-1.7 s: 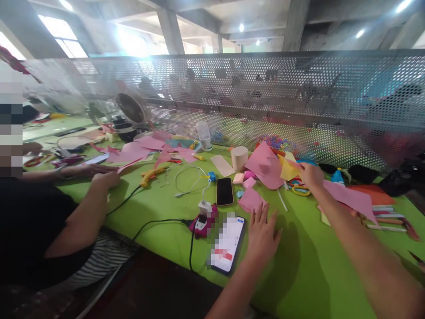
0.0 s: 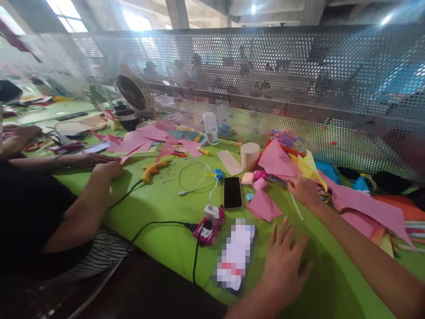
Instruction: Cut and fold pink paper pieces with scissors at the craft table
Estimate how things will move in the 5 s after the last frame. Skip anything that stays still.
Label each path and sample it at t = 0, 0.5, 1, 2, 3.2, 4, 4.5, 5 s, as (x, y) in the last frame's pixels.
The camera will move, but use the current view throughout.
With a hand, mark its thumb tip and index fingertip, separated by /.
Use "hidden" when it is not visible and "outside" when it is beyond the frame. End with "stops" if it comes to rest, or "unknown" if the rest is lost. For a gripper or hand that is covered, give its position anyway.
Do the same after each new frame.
large rounded pink paper sheet: (278, 161) (292, 162) (308, 170) (333, 275) (321, 315) outside outside outside
notched pink paper scrap: hidden hidden hidden (327, 214) (327, 214) (382, 226) (381, 238) (373, 238)
right hand: (290, 182)/(286, 181) (307, 167)/(304, 168) (335, 171)/(333, 165) outside/(343, 314) (304, 231)/(304, 231) (373, 223)/(365, 223) (362, 226)/(354, 221) (368, 224)/(364, 222)

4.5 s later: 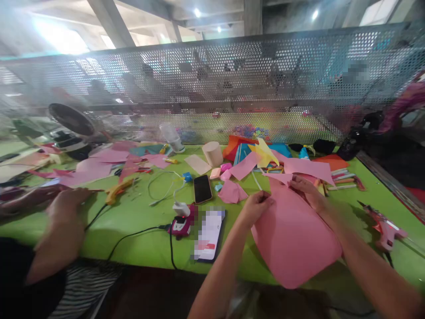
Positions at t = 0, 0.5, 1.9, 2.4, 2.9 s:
large rounded pink paper sheet: (294, 236) (285, 255) (276, 243) stops
red and yellow scissors: hidden hidden (277, 170) (286, 163) (294, 147)
notched pink paper scrap: (281, 181) (278, 183) (261, 205) stops
left hand: (275, 200)/(271, 202) (266, 212)/(269, 211) (259, 203)/(261, 203) stops
right hand: (289, 181)/(287, 180) (296, 179)/(296, 179) (276, 174)/(282, 166) (279, 157)/(282, 157) (294, 147)/(291, 151)

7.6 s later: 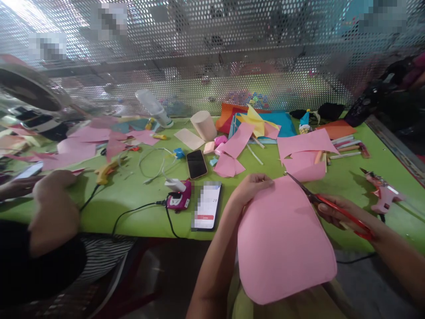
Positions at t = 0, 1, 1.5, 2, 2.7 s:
large rounded pink paper sheet: (284, 241) (274, 243) (269, 239) (282, 208) (285, 204)
red and yellow scissors: (322, 202) (328, 205) (331, 206) (342, 201) (351, 203)
left hand: (275, 183)/(272, 188) (278, 187)/(275, 189) (278, 186)/(276, 188) (266, 179)/(261, 177) (263, 177)/(259, 178)
right hand: (314, 206)/(316, 211) (324, 213)/(314, 209) (328, 218)/(317, 208) (337, 207)/(327, 204) (350, 207)/(335, 205)

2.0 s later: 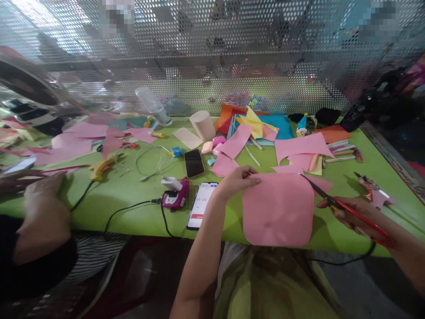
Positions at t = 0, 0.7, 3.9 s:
large rounded pink paper sheet: (278, 209) (280, 205) (258, 201)
red and yellow scissors: (335, 203) (344, 205) hidden
left hand: (262, 180)/(258, 178) (260, 178)/(256, 178) (240, 179)/(237, 179)
right hand: (331, 209)/(321, 206) (342, 209)/(329, 208) unknown

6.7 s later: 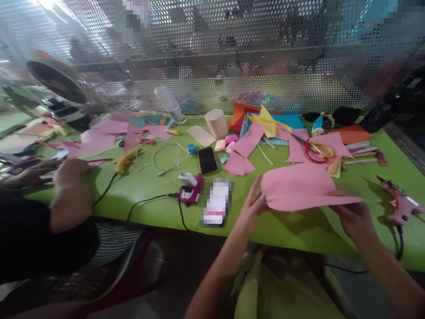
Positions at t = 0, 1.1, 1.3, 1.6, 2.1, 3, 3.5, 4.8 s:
large rounded pink paper sheet: (302, 188) (301, 191) (300, 193) (299, 193) (300, 196) (299, 186) (296, 188) (294, 179)
right hand: (326, 200)/(325, 199) (324, 198)/(332, 190) (324, 197)/(331, 182) (322, 197)/(326, 191) (327, 194)/(332, 193) (329, 180)/(324, 172) (309, 183)/(310, 183) (302, 195)/(302, 191)

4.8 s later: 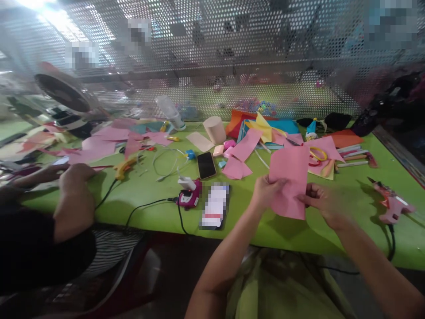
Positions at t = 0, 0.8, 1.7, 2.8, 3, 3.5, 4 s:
large rounded pink paper sheet: (289, 182) (296, 198) (287, 189) (296, 175) (295, 175) (293, 181) (294, 194)
left hand: (289, 180)/(286, 184) (281, 184)/(283, 181) (282, 177)/(279, 164) (286, 180)/(278, 171) (286, 179)/(281, 176) (280, 178)/(281, 178) (285, 187)/(290, 183)
right hand: (296, 197)/(297, 193) (307, 184)/(307, 182) (303, 184)/(300, 176) (304, 171)/(308, 169) (304, 174)/(310, 169) (304, 175)/(309, 174) (292, 183)/(292, 178)

